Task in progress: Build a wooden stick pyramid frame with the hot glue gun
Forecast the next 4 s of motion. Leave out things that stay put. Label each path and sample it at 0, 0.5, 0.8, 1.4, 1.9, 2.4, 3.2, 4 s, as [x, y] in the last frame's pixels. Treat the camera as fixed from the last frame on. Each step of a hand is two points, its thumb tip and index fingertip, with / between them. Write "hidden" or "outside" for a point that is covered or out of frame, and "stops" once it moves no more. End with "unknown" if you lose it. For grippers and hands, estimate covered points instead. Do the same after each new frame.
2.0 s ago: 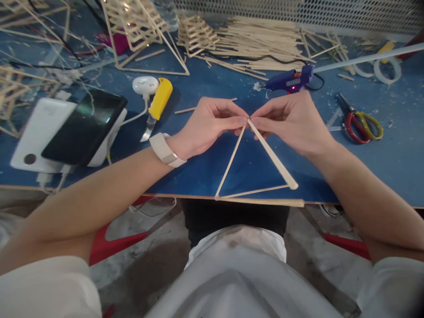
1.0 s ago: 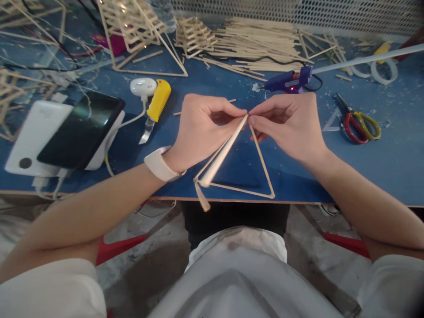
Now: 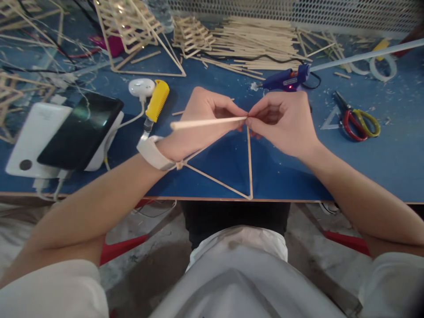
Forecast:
triangular wooden stick frame: [222, 153] [231, 144] [236, 141] [231, 138] stops
left hand: [259, 121]/[249, 119] [259, 99]/[257, 75] [256, 112]/[253, 72] [237, 101]/[246, 83] [240, 96]/[241, 90] [275, 117]/[265, 75] [232, 100]/[239, 96] [232, 101]/[241, 94]
right hand: [237, 122]/[249, 121] [247, 126]/[250, 123] [248, 125]/[251, 120] [248, 116]/[243, 116] [254, 125]/[248, 120] [261, 131]/[262, 127] [261, 128]/[257, 130] [257, 130]/[258, 129]

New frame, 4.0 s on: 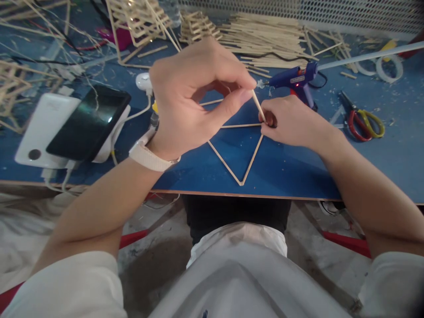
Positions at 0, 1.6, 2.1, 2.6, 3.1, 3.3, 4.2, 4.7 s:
triangular wooden stick frame: [239, 135] [213, 123] [218, 124] [226, 126] [229, 120] [226, 118] stops
single wooden stick: [209, 103] hidden [283, 99] [270, 108] [261, 113] [257, 114] [248, 112] [250, 111]
left hand: [247, 94]/[253, 88] [274, 95]/[258, 75] [227, 60]/[227, 62] [240, 73]/[237, 78] [241, 68]/[235, 78] [233, 64]/[245, 69] [229, 94]/[242, 75] [236, 82]/[247, 75]

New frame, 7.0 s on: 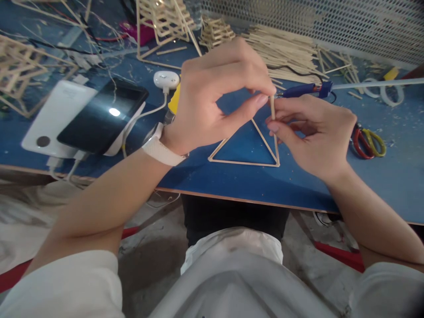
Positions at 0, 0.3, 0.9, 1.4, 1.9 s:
left hand: [266, 98]/[272, 97] [268, 94]/[272, 97] [271, 92]/[254, 92] [267, 92]/[260, 95] [270, 93]/[254, 94]
right hand: [270, 121]/[265, 106] [273, 121]/[265, 105] [273, 163]/[269, 159] [274, 164]/[268, 163] [274, 163]/[269, 164]

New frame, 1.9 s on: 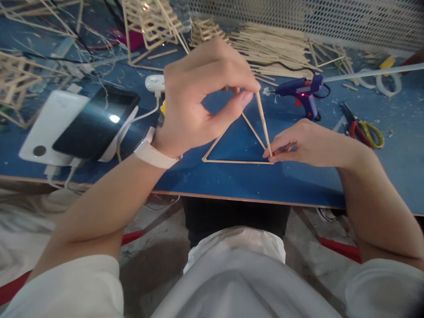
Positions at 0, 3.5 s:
triangular wooden stick frame: [238, 130] [234, 114]
single wooden stick: [264, 123] [249, 116]
blue hot glue gun: [301, 90] [310, 132]
left hand: [255, 89]/[244, 91] [271, 140]/[242, 153]
right hand: [269, 161]/[265, 161] [292, 134]/[318, 145]

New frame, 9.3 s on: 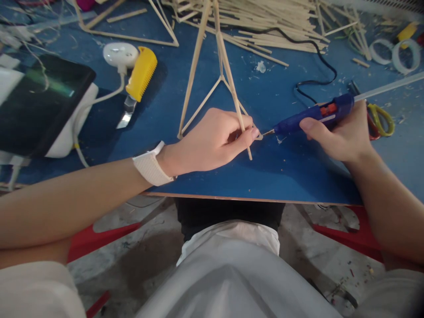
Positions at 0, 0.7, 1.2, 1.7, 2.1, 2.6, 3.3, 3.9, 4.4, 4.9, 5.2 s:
triangular wooden stick frame: [215, 94] [214, 95] [216, 93] [216, 92] [216, 91] [213, 88] [218, 97] [220, 98] [230, 100] stops
single wooden stick: [234, 95] [234, 96] [237, 98] [236, 105] [236, 103] [230, 91] [307, 26] [287, 56] [291, 47] [289, 54] [293, 59]
blue hot glue gun: hidden hidden [376, 67] [327, 61] [302, 57] stops
left hand: [257, 130]/[227, 143] [260, 130]/[227, 144] [261, 132]/[229, 148] [261, 131]/[233, 149] [262, 131]/[235, 150] [264, 124]/[236, 142] unknown

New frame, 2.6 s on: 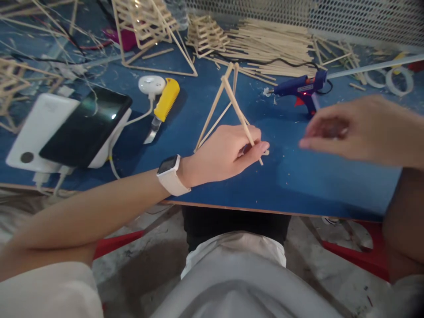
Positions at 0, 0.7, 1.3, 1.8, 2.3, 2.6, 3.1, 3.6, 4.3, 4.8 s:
triangular wooden stick frame: [227, 115] [231, 121] [231, 120] [239, 120] [238, 120] [237, 119] [237, 120] [237, 119] [233, 127] [234, 126]
single wooden stick: [241, 118] [303, 74] [288, 91] [291, 85] [290, 89] [294, 92] [294, 92] [290, 92] [277, 102] [272, 102]
right hand: [295, 150]/[312, 138] [275, 141]/[275, 136] [268, 146]/[270, 139] [270, 139]/[271, 132] [272, 138]/[273, 131] [272, 139]/[274, 134] [271, 139]/[274, 135] [271, 139]/[273, 134] [270, 140]/[270, 136] [268, 140]/[268, 135]

